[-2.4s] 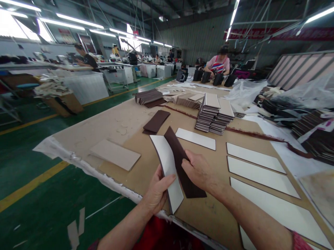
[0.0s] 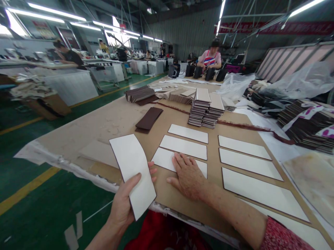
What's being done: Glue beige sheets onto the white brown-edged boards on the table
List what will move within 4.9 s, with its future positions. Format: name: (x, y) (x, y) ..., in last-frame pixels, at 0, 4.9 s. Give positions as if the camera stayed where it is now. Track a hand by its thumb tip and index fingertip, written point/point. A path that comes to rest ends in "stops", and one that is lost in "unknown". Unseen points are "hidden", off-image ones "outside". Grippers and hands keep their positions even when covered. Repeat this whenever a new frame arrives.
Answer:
right hand: (167, 179)/(172, 158) outside

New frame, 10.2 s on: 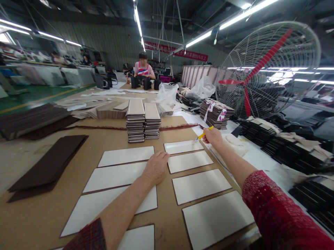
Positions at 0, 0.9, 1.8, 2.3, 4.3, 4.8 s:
yellow-handled glue brush: (204, 134) (184, 140) (203, 137) (205, 137) (189, 136) (204, 136)
right hand: (202, 130)/(203, 133) (188, 134)/(185, 137) (202, 131)/(204, 137) (203, 133)/(203, 139) (188, 130)/(189, 135) (203, 129)/(205, 135)

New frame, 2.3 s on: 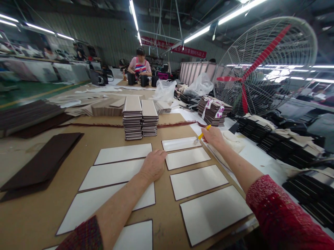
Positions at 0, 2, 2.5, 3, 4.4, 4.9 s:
yellow-handled glue brush: (202, 134) (187, 133) (202, 132) (198, 133) (188, 146) (210, 143)
left hand: (161, 160)/(167, 157) (161, 160)/(167, 157) (161, 160)/(167, 157) (161, 160)/(167, 156) (167, 180)/(171, 171) (166, 181)/(171, 172)
right hand: (201, 130)/(201, 136) (186, 127)/(187, 132) (201, 126)/(203, 132) (199, 127)/(199, 132) (189, 140)/(188, 144) (210, 138)/(211, 145)

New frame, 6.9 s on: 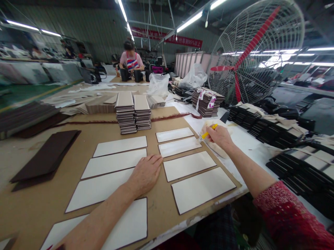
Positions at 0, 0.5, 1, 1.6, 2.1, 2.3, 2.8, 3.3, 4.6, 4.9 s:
yellow-handled glue brush: (207, 134) (196, 134) (190, 154) (187, 156) (211, 150) (220, 149) (216, 151) (188, 165) (213, 161) (190, 164)
left hand: (159, 166)/(164, 159) (159, 166)/(164, 160) (164, 191)/(172, 180) (164, 198)/(172, 185) stops
right hand: (208, 129)/(209, 137) (198, 129)/(197, 134) (193, 147)/(191, 149) (187, 150)/(187, 154) (210, 146)/(211, 149) (219, 146)/(220, 147) (215, 147)/(216, 150) (189, 158)/(189, 162) (211, 156)/(211, 159) (189, 159)/(189, 162)

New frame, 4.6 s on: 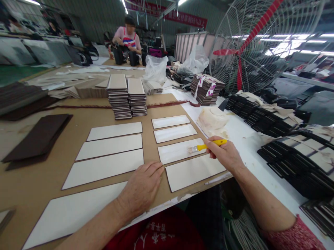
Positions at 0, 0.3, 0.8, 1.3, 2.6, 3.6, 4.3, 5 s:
yellow-handled glue brush: (206, 146) (184, 148) (216, 141) (205, 162) (230, 156) (201, 173) (234, 165) (229, 161)
left hand: (157, 179)/(164, 169) (158, 178)/(165, 168) (159, 178)/(165, 169) (171, 207)/(177, 191) (168, 205)/(175, 191) (168, 204)/(174, 192) (167, 204)/(175, 193) (170, 209)/(176, 195)
right hand: (205, 141)/(205, 145) (183, 143)/(183, 146) (215, 136)/(215, 139) (209, 154)/(206, 158) (231, 150)/(229, 154) (202, 165)/(200, 170) (233, 158)/(231, 163) (229, 153)/(227, 156)

